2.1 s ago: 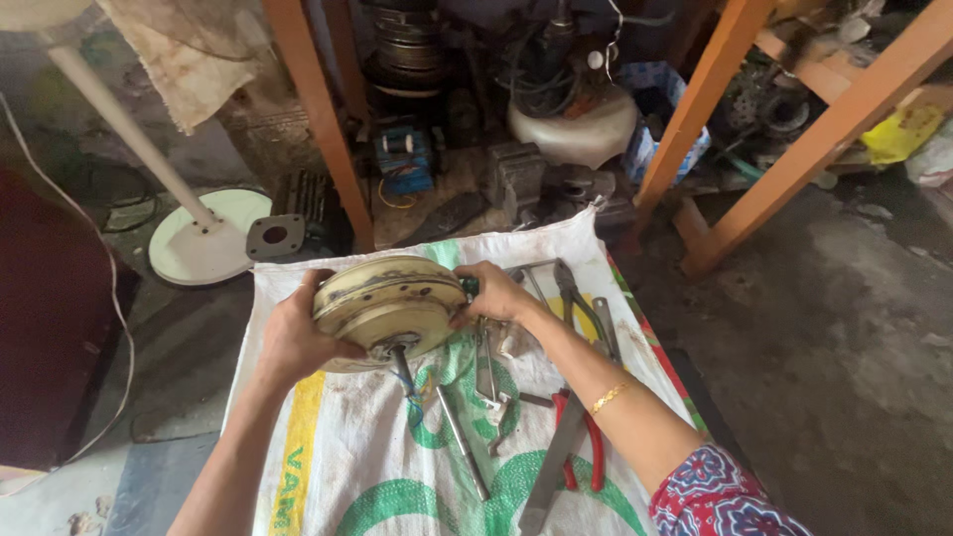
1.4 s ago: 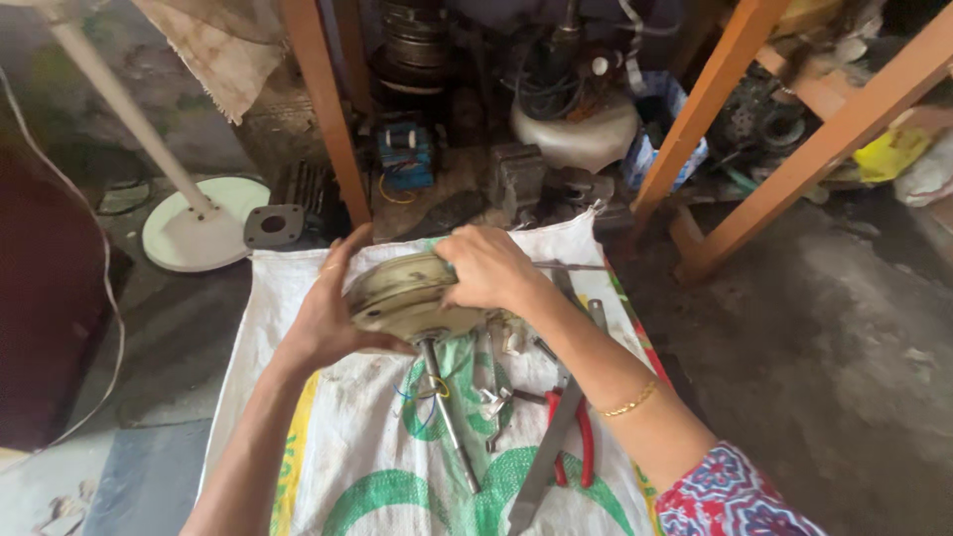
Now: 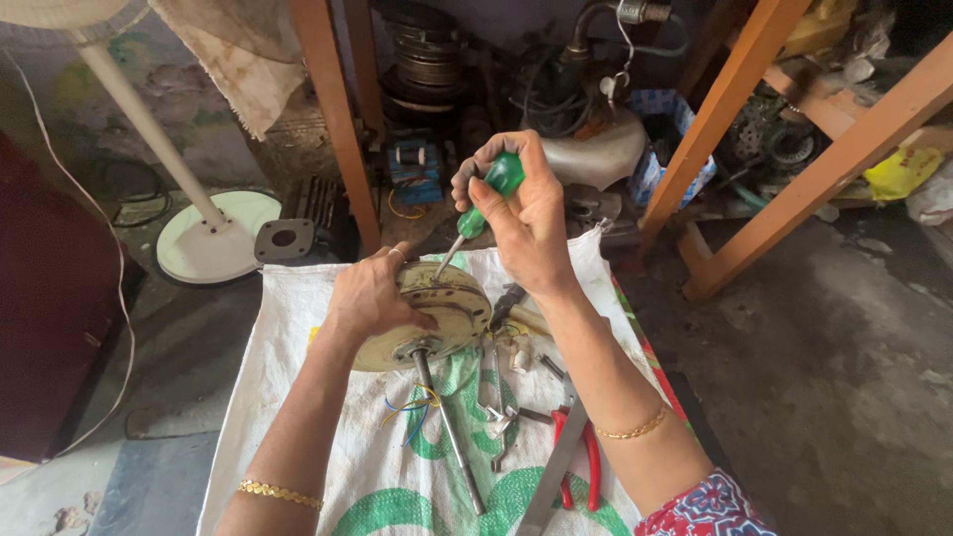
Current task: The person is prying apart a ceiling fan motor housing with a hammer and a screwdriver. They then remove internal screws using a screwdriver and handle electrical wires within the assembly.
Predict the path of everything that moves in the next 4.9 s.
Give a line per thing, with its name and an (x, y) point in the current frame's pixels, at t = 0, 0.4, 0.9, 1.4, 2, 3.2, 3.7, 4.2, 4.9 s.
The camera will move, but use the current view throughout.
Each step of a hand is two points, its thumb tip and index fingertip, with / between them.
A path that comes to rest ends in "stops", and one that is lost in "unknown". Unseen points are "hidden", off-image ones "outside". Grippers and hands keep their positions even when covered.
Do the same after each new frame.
green-handled screwdriver: (475, 216) (477, 217) (474, 219) (469, 210) (466, 215) (462, 203) (455, 206) (458, 211) (469, 212)
right hand: (468, 177)/(483, 164) (469, 180)/(485, 163) (466, 181)/(479, 167) (470, 168)/(483, 156) (432, 152)/(493, 158) (447, 153)/(493, 150) (433, 155)/(458, 128) (444, 194)/(459, 160) (469, 190)/(483, 159)

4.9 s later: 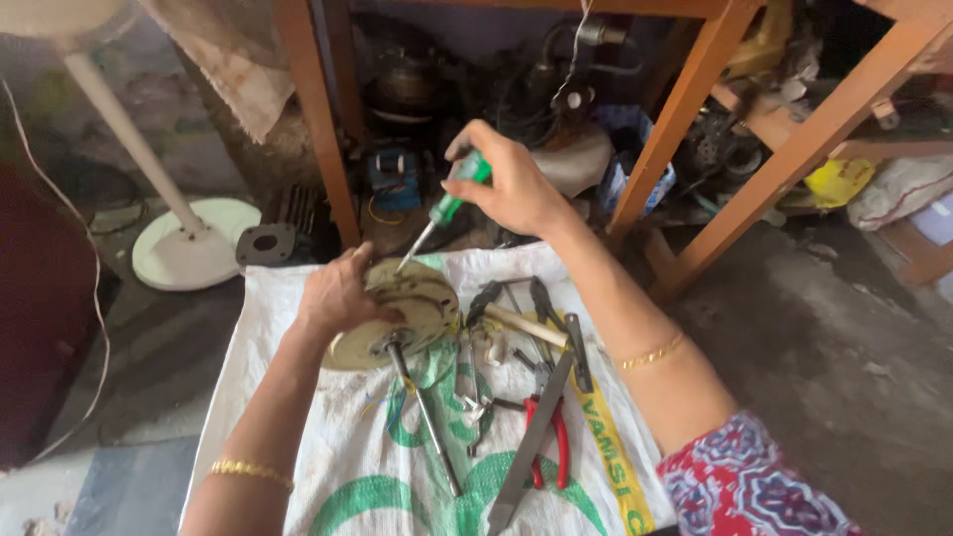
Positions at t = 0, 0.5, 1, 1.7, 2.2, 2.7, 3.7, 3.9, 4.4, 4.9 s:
green-handled screwdriver: (445, 207) (458, 307) (467, 289) (444, 260) (492, 205) (511, 227) (492, 237) stops
left hand: (401, 324)/(376, 254) (356, 355)/(356, 272) (372, 342)/(366, 270) (400, 324)/(376, 254) (416, 335)/(413, 265) (398, 345)/(388, 267) (382, 338)/(415, 273) stops
right hand: (445, 187)/(457, 157) (445, 344)/(436, 298) (457, 333)/(439, 292) (428, 286)/(417, 249) (492, 164)/(505, 150) (520, 191)/(533, 182) (547, 168)/(535, 193) stops

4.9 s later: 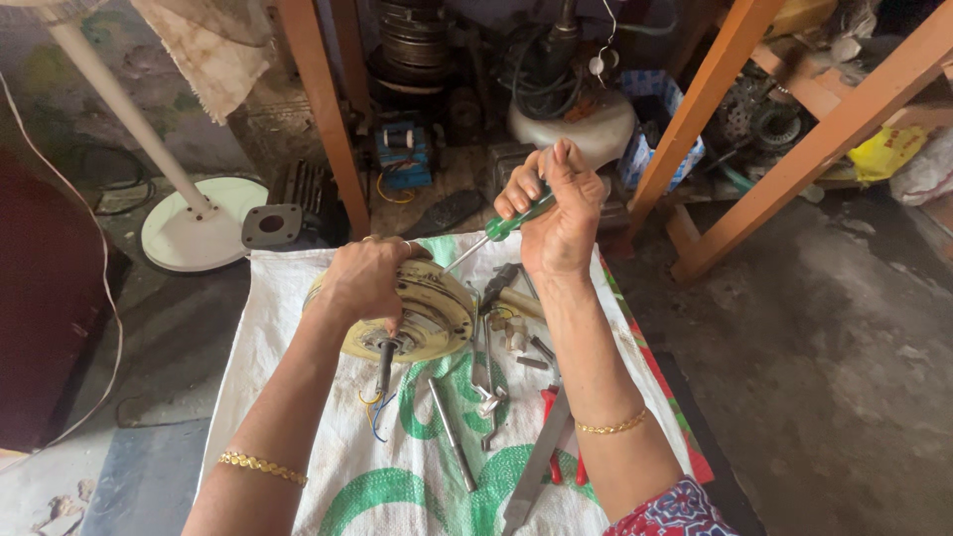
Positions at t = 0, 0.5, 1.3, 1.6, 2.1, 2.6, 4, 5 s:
green-handled screwdriver: (502, 228) (500, 228) (490, 214) (487, 213) (483, 212) (477, 213) (496, 213) (473, 202)
right hand: (563, 149)/(545, 176) (560, 148)/(544, 177) (494, 158)/(511, 160) (477, 164)/(507, 153) (472, 160)/(495, 160) (460, 174)/(505, 163) (499, 186)/(521, 175) (471, 155)/(473, 164)

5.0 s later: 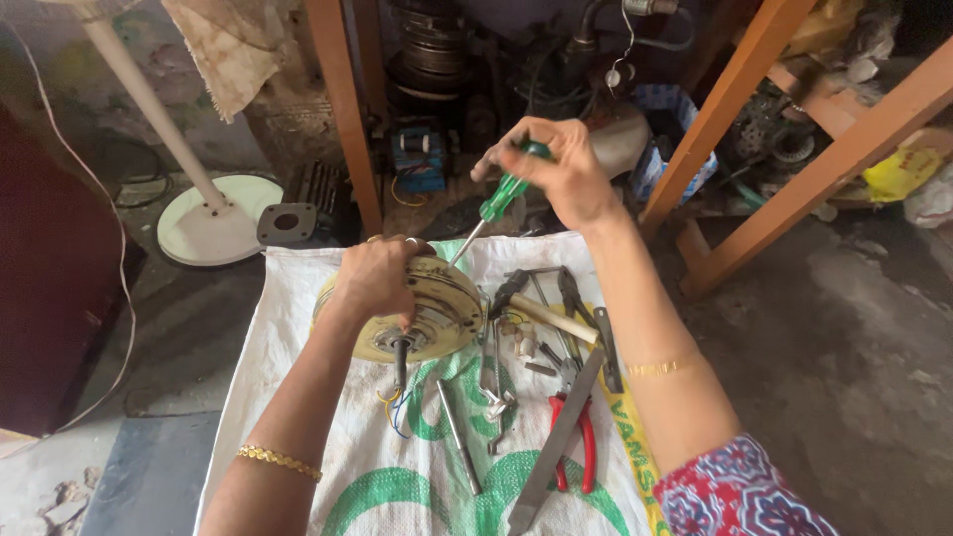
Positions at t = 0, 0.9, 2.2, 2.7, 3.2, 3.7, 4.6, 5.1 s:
green-handled screwdriver: (496, 204) (470, 203) (473, 198) (528, 201) (477, 286) (527, 258) (521, 214) (519, 215)
left hand: (402, 322)/(427, 255) (432, 322)/(424, 254) (427, 323)/(413, 258) (424, 309)/(400, 247) (404, 327)/(401, 252) (409, 326)/(385, 228) (404, 312)/(393, 238) (392, 317)/(378, 247)
right hand: (496, 159)/(498, 167) (503, 94)/(503, 157) (523, 79)/(510, 145) (577, 106)/(569, 149) (464, 330)/(444, 288) (439, 306)/(435, 267) (570, 128)/(546, 147) (572, 136)/(546, 157)

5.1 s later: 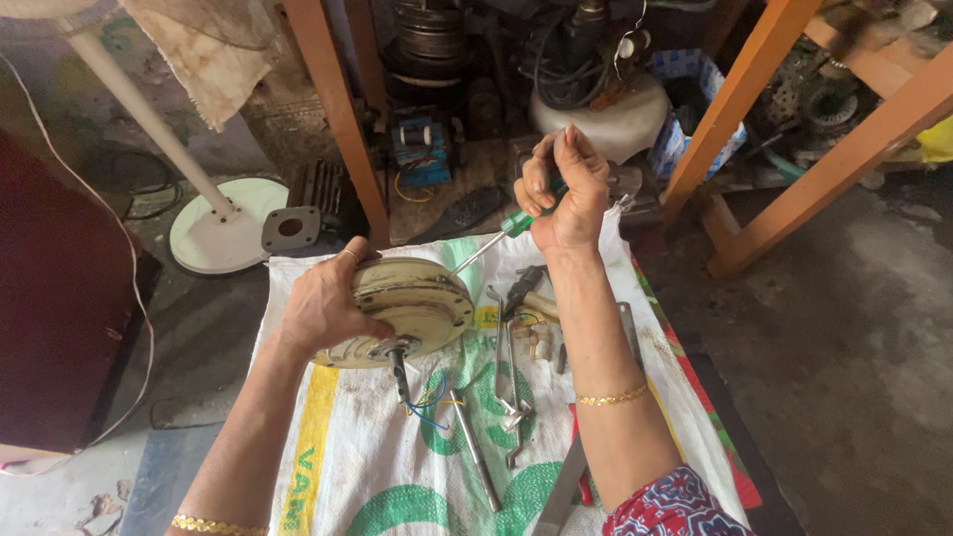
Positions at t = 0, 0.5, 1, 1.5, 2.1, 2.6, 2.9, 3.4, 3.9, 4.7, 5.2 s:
green-handled screwdriver: (518, 223) (515, 224) (516, 222) (514, 224) (518, 224) (516, 223) (516, 223) (492, 226) (485, 227) (499, 220) (489, 213)
left hand: (389, 336)/(370, 262) (390, 335)/(371, 265) (389, 334)/(368, 257) (390, 334)/(370, 262) (389, 333)/(368, 264) (389, 334)/(368, 255) (390, 334)/(369, 252) (387, 344)/(390, 257) (375, 342)/(383, 258) stops
right hand: (574, 131)/(545, 157) (569, 130)/(540, 155) (572, 129)/(542, 157) (570, 131)/(541, 157) (577, 131)/(548, 157) (576, 130)/(547, 156) (577, 131)/(545, 157) (569, 125)/(529, 187) (563, 124)/(533, 182) (583, 122)/(537, 162) (504, 213)/(519, 194)

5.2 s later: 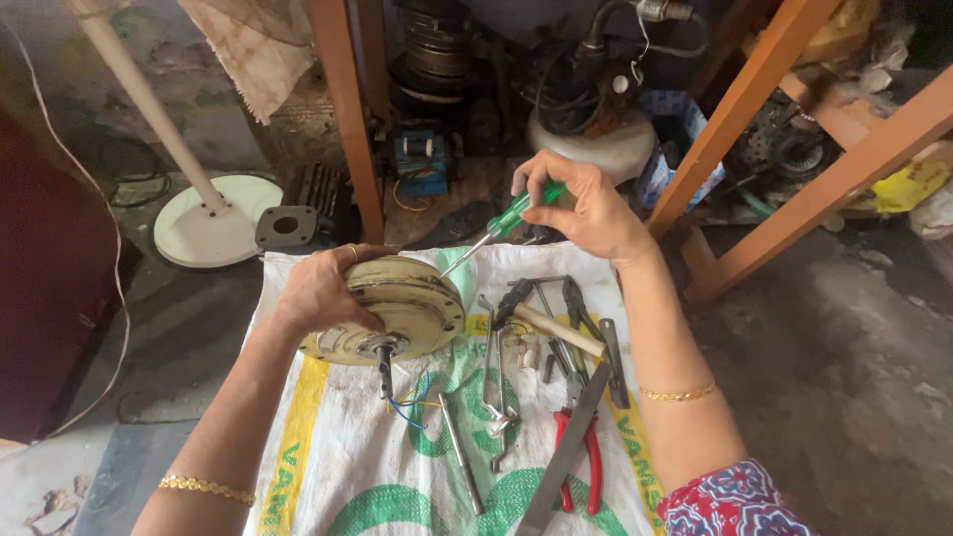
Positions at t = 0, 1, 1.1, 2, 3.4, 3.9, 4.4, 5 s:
cream ceiling fan motor housing: (386, 310) (385, 308) (384, 308) (379, 309) (383, 314) (387, 311) (388, 312) (425, 314)
green-handled screwdriver: (506, 220) (507, 226) (505, 226) (501, 225) (485, 228) (536, 231) (463, 286) (514, 260)
left hand: (379, 332)/(388, 254) (378, 332)/(389, 252) (377, 333)/(389, 252) (371, 329)/(382, 250) (373, 336)/(384, 256) (380, 335)/(382, 255) (379, 343)/(378, 257) (415, 358)/(377, 255)
right hand: (520, 222)/(537, 205) (522, 220)/(538, 208) (521, 220)/(537, 208) (513, 217)/(514, 200) (548, 129)/(520, 176) (583, 144)/(574, 173) (451, 331)/(434, 289) (452, 315)/(438, 289)

